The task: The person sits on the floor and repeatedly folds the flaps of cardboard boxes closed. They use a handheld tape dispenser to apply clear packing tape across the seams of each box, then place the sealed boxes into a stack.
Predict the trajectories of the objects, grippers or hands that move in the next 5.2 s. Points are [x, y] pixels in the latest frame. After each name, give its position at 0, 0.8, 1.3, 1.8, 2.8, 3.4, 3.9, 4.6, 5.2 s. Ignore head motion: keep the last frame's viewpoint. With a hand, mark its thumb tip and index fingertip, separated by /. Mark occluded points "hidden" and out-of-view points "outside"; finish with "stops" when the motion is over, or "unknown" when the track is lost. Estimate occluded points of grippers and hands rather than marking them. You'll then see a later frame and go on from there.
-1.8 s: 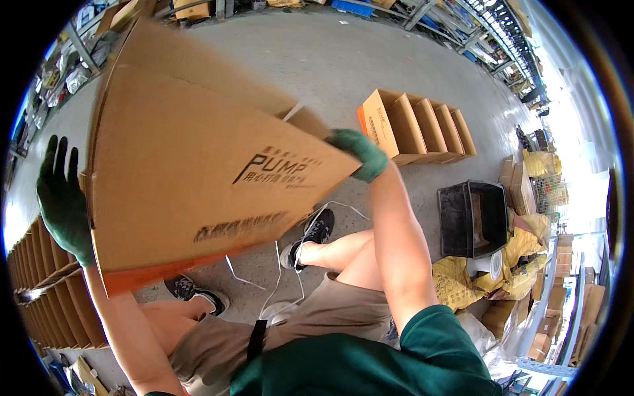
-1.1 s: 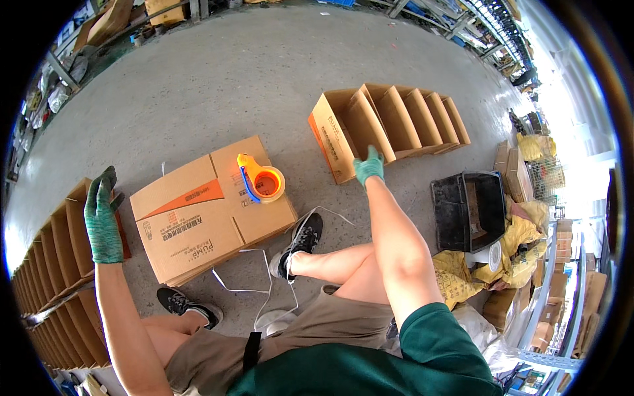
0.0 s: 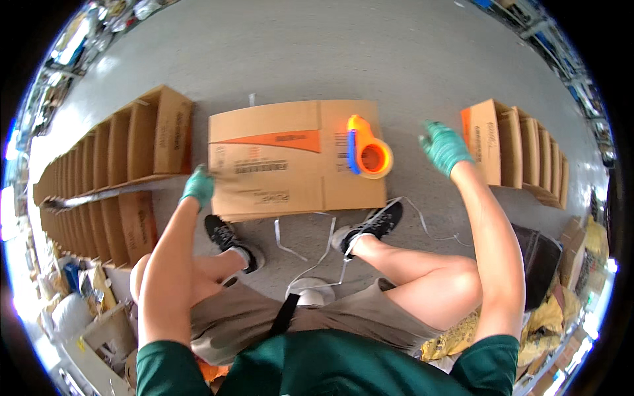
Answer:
orange and blue tape dispenser: [368, 151] [383, 162] [348, 211] [348, 211] [348, 211] [348, 211] [367, 188] [268, 121] [254, 154]
brown PUMP cardboard box 2: [295, 156] [237, 108] [239, 125] [233, 128] [265, 153] [256, 153] [255, 156] [248, 157] [193, 186]
left hand: [210, 176]/[209, 167] [155, 147]/[154, 136] [160, 161]/[157, 148] [200, 184]/[184, 147] [211, 159]/[177, 132] [191, 147]/[186, 127] [194, 149]/[185, 129] [198, 148]/[186, 125] [211, 145]/[221, 144]
right hand: [423, 143]/[424, 127] [364, 170]/[369, 158] [348, 111]/[342, 61] [323, 125]/[295, 119] [340, 104]/[346, 85] [321, 133]/[328, 101] [364, 155]/[361, 140] [346, 80]/[341, 63] [305, 125]/[319, 125]

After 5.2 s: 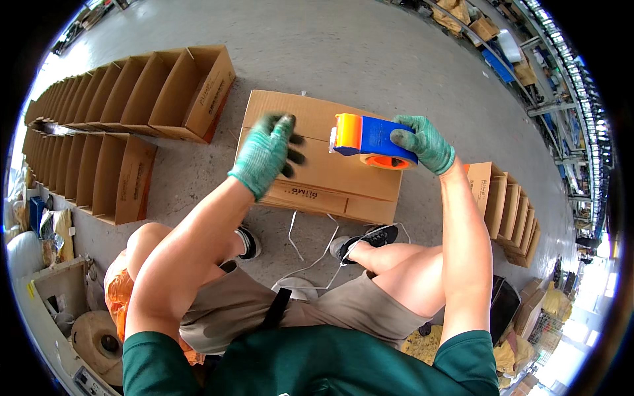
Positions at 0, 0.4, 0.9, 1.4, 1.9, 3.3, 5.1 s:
orange and blue tape dispenser: [372, 141] [375, 141] [351, 138] [348, 137] [407, 152] [401, 185] [387, 180]
brown PUMP cardboard box 2: [317, 147] [317, 147] [317, 147] [307, 142] [322, 146] [331, 146] [438, 107]
left hand: [294, 119]/[293, 123] [334, 124]/[349, 138] [215, 116]/[222, 125] [244, 132]/[245, 133] [256, 117]/[264, 102] [275, 126]/[265, 99] [313, 32]/[325, 9]
right hand: [390, 136]/[388, 140] [392, 137]/[390, 140] [364, 142]/[368, 139] [354, 139]/[367, 138] [418, 160]/[424, 157] [377, 180]/[386, 170] [473, 192]/[470, 182]

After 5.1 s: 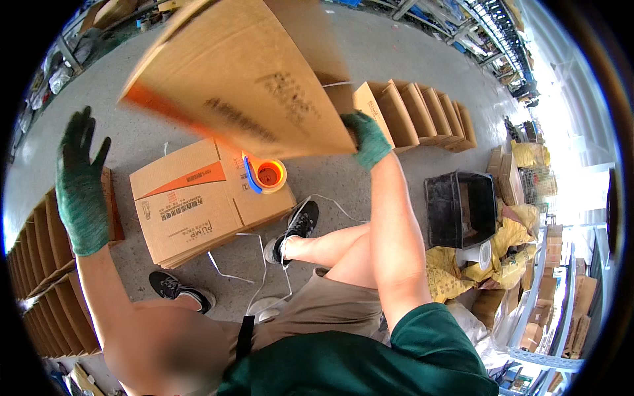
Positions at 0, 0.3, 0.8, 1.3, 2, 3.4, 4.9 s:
orange and blue tape dispenser: [263, 173] [263, 173] [263, 173] [267, 164] [256, 201] [256, 201] [250, 121]
brown PUMP cardboard box 2: [248, 79] [352, 119] [318, 139] stops
brown PUMP cardboard box 3: [206, 198] [206, 198] [206, 194] [197, 192] [136, 194] [162, 185] [152, 207]
left hand: [64, 157]/[75, 117] [119, 152]/[124, 135] [143, 215]/[139, 208] [142, 223]/[136, 216] [98, 235]/[90, 221] [134, 205]/[112, 199] [123, 213]/[108, 198]
right hand: [342, 124]/[335, 116] [379, 150]/[377, 150] [275, 169]/[274, 150] [261, 187]/[256, 180] [215, 136]/[210, 110] [233, 104]/[244, 100] [259, 121]/[252, 113]

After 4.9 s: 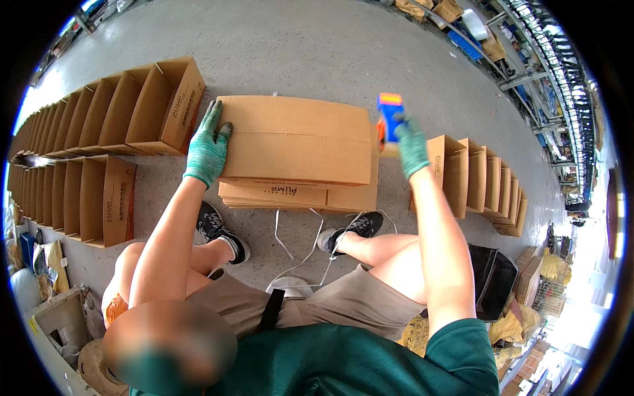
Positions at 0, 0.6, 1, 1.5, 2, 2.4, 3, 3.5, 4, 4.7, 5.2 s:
orange and blue tape dispenser: [390, 123] [344, 127] [344, 128] [324, 126] [323, 127] [372, 133] [394, 152] [381, 172] stops
brown PUMP cardboard box 3: [294, 141] [279, 136] [279, 136] [279, 136] [276, 138] [294, 138] [315, 135] [305, 137] [305, 138] [320, 113] [434, 127]
left hand: [227, 126]/[218, 104] [245, 119]/[243, 100] [303, 117]/[319, 131] [192, 120]/[202, 125] [220, 127]/[219, 122] [231, 118]/[237, 102] [249, 126]/[237, 100] [252, 127]/[237, 100] [251, 127]/[237, 99] [177, 91]/[190, 100] [361, 52]/[368, 14]
right hand: [397, 128]/[393, 117] [354, 120]/[356, 121] [357, 121]/[359, 126] [331, 130]/[341, 125] [326, 128]/[336, 122] [381, 137]/[386, 124] [389, 161]/[389, 147] [376, 154]/[366, 156] [260, 103]/[267, 84] [427, 102]/[392, 89] [476, 177]/[471, 163]

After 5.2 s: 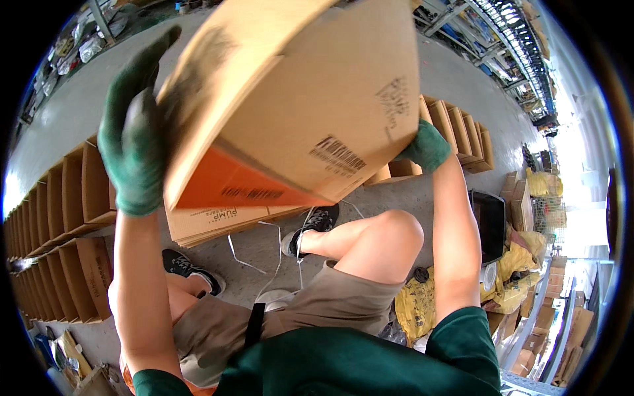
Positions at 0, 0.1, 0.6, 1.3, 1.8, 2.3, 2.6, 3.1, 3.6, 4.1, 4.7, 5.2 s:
orange and blue tape dispenser: [298, 165] [298, 165] [298, 165] [298, 165] [298, 165] [290, 157] [294, 158] [304, 170] [292, 189] stops
brown PUMP cardboard box 2: [401, 168] [401, 168] [401, 168] [424, 132] [425, 126] [436, 130] stops
brown PUMP cardboard box 3: [292, 104] [338, 95] [359, 145] [384, 135] [401, 126] [401, 132] stops
brown PUMP cardboard box 4: [223, 220] [223, 220] [223, 220] [223, 220] [223, 220] [224, 177] [214, 177] [167, 149] [155, 165] [156, 158] [189, 162] [193, 172]
brown PUMP cardboard box 6: [472, 137] [472, 137] [472, 137] [470, 126] [467, 121] [472, 128] stops
brown PUMP cardboard box 7: [468, 137] [468, 137] [468, 137] [479, 134] [477, 127] [469, 129] hidden hidden hidden hidden hidden hidden
left hand: [152, 98]/[162, 52] [203, 77]/[193, 39] [152, 137]/[154, 113] [140, 186]/[140, 170] [159, 191]/[156, 181] [169, 211]/[166, 201] [171, 193]/[164, 186] [108, 180]/[103, 169] [106, 192]/[101, 177] [145, 208]/[131, 176] [164, 205]/[165, 182] [171, 184]/[135, 158]
right hand: [397, 129]/[389, 116] [413, 141]/[407, 132] [362, 179]/[367, 182] [381, 173]/[376, 164] [383, 148]/[382, 136] [288, 186]/[278, 170] [290, 180]/[287, 175] [289, 187]/[289, 178] [269, 126]/[257, 90] [251, 126]/[240, 96] [276, 126]/[266, 120] [270, 125]/[269, 119]

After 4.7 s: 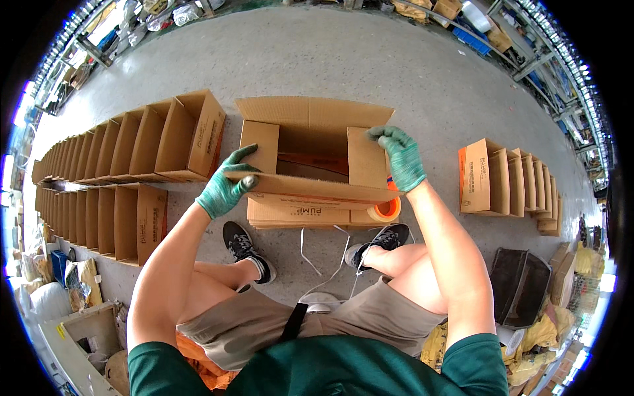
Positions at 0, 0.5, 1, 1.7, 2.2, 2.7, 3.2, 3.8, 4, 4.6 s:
orange and blue tape dispenser: [386, 207] [386, 207] [386, 207] [395, 187] [364, 122] [340, 150] [341, 151] [349, 150] [347, 149] [320, 150]
brown PUMP cardboard box 4: [312, 153] [309, 164] [309, 164] [313, 162] [309, 163] [277, 163] stops
left hand: [258, 184]/[260, 162] [264, 166]/[232, 130] [243, 155]/[241, 137] [247, 156]/[246, 136] [247, 157]/[245, 137] [271, 151]/[270, 144] [307, 149]/[325, 158] [309, 144]/[339, 160] [317, 146]/[338, 158] [215, 154]/[222, 155]
right hand: [380, 141]/[373, 133] [375, 139]/[373, 132] [352, 157]/[362, 131] [372, 201]/[374, 194] [393, 109]/[385, 100] [356, 141]/[359, 144] [357, 142]/[364, 148] [370, 136]/[370, 141] [369, 136]/[371, 142] [335, 152]/[346, 148]

